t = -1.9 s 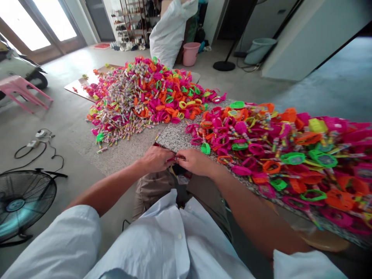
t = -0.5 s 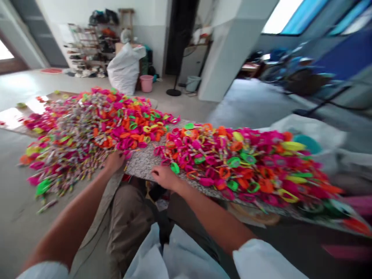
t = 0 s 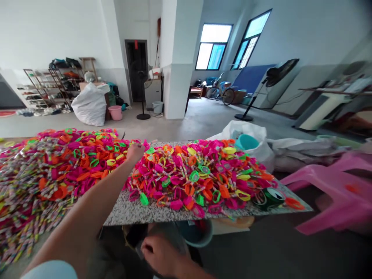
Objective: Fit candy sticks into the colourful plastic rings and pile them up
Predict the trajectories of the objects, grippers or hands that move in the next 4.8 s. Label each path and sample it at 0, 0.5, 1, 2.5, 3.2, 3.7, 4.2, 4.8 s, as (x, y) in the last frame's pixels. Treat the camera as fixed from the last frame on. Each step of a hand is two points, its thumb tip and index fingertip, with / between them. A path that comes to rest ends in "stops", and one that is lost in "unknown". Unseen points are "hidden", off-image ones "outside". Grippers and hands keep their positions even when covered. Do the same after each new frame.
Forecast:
pink plastic ring with candy stick: (145, 146) (179, 146) hidden hidden hidden hidden hidden hidden
pink plastic ring: hidden hidden hidden (92, 220) (90, 241) (96, 236) (98, 236) (101, 241)
wrapped candy stick: hidden hidden hidden (98, 216) (103, 230) (109, 235) stops
left hand: (143, 148)/(143, 151) (176, 139)/(175, 139) (80, 189)/(83, 187) (96, 230)/(94, 231) (95, 243)/(95, 242) (101, 243)/(100, 233) (104, 240)/(102, 231) (107, 244)/(99, 245)

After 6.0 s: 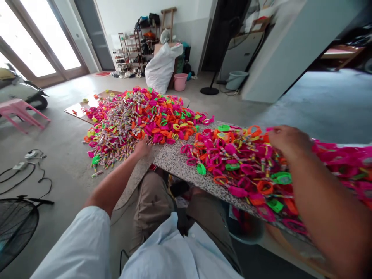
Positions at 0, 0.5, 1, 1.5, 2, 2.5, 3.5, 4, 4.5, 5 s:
pink plastic ring: hidden hidden (149, 140) (125, 159) (132, 166) (135, 164) (168, 164) (169, 165) (167, 168) (166, 167)
wrapped candy stick: hidden hidden hidden hidden (149, 152) (156, 147) (183, 171) (183, 175) stops
left hand: (151, 144)/(149, 142) (157, 141)/(156, 143) (153, 142)/(151, 145) (125, 161)/(125, 166) (130, 169)/(133, 167) (130, 165)/(134, 169) (172, 174)/(171, 177) (172, 174)/(173, 179) (172, 180)/(170, 182) (172, 176)/(168, 176)

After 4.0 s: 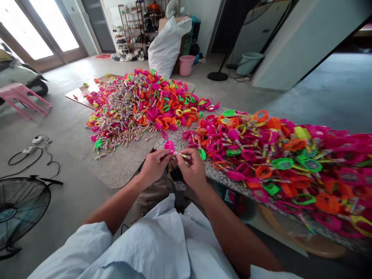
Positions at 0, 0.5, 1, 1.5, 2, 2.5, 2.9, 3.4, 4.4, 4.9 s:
pink plastic ring: (169, 146) (168, 150) (167, 149) (166, 151) (166, 153) (163, 149) (160, 153) (159, 155) (164, 152) (192, 135)
wrapped candy stick: (183, 156) (183, 158) (182, 155) (179, 156) (179, 158) (178, 154) (173, 156) (174, 161) (174, 161) (204, 142)
left hand: (172, 155)/(173, 160) (172, 161)/(170, 163) (172, 158)/(168, 159) (172, 160)/(166, 159) (171, 161)/(166, 160) (171, 162)/(170, 157) (166, 159)/(167, 152) (165, 161)/(167, 157) (169, 158)/(170, 158) (172, 155)/(171, 149)
right hand: (177, 156)/(180, 154) (178, 159)/(179, 156) (177, 156)/(178, 154) (173, 157)/(175, 157) (174, 156)/(177, 159) (174, 154)/(177, 153) (173, 158)/(174, 157) (173, 163)/(169, 158) (173, 164)/(175, 164) (201, 145)/(201, 144)

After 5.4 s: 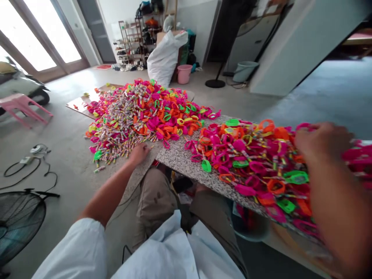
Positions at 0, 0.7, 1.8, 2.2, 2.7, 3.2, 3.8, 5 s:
pink plastic ring: (166, 144) (166, 144) (180, 167) (184, 170) (179, 170) (177, 170) (181, 178) (182, 174)
wrapped candy stick: hidden (168, 153) (181, 161) (190, 167) (191, 169) (194, 176) (195, 178) (193, 173)
left hand: (149, 148)/(148, 148) (167, 155)/(170, 150) (178, 172)/(178, 169) (185, 177)/(182, 170) (180, 174)/(179, 173) (181, 176)/(178, 170) (186, 184)/(189, 174) (187, 179)/(185, 173)
right hand: (301, 121)/(300, 122) (172, 149)/(171, 152) (189, 168)/(181, 164) (193, 171)/(186, 168) (191, 171)/(190, 169) (188, 175)/(186, 173) (189, 178)/(186, 176) (188, 175)/(186, 174)

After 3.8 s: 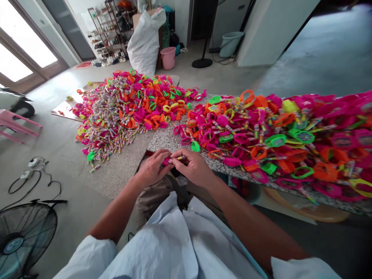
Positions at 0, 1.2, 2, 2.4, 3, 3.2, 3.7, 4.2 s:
pink plastic ring: (166, 161) (167, 158) (168, 161) (168, 157) (167, 149) (188, 132) (161, 150) (160, 155)
wrapped candy stick: (178, 159) (176, 154) (176, 156) (176, 156) (180, 155) (201, 139) (176, 156) (174, 160)
left hand: (171, 166)/(173, 156) (172, 161)/(170, 157) (171, 161)/(171, 156) (171, 162)/(172, 158) (168, 159)/(164, 140) (159, 154)/(156, 143) (166, 156)/(168, 147) (166, 161)/(166, 152)
right hand: (172, 160)/(171, 159) (171, 158)/(171, 157) (171, 158)/(171, 157) (172, 159)/(170, 157) (178, 157)/(174, 153) (195, 143)/(192, 138) (177, 159)/(170, 151) (173, 161)/(167, 158)

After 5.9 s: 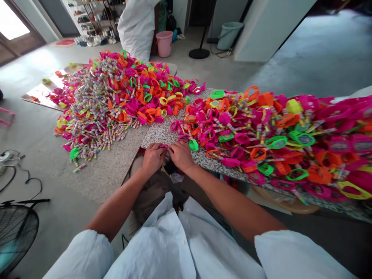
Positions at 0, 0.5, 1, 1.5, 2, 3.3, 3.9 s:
pink plastic ring: (163, 146) (165, 149) (263, 86) hidden hidden hidden hidden
wrapped candy stick: (199, 134) (233, 115) (275, 91) hidden hidden hidden hidden
orange plastic ring: hidden hidden hidden hidden (116, 141) (146, 160) (151, 156)
wrapped candy stick: hidden hidden hidden hidden hidden (158, 158) (168, 154)
pink plastic ring: hidden hidden hidden (136, 126) (124, 144) (118, 149) (118, 149)
left hand: (166, 151)/(168, 150) (165, 152)/(167, 149) (138, 127)/(139, 119) (133, 129)/(132, 125) (121, 143)/(114, 144) (149, 168)/(152, 165) (146, 156)/(148, 158)
right hand: (168, 149)/(170, 151) (168, 149)/(170, 150) (266, 91)/(266, 92) (181, 118)/(181, 120) (136, 130)/(134, 128) (156, 165)/(153, 158) (167, 159)/(165, 156)

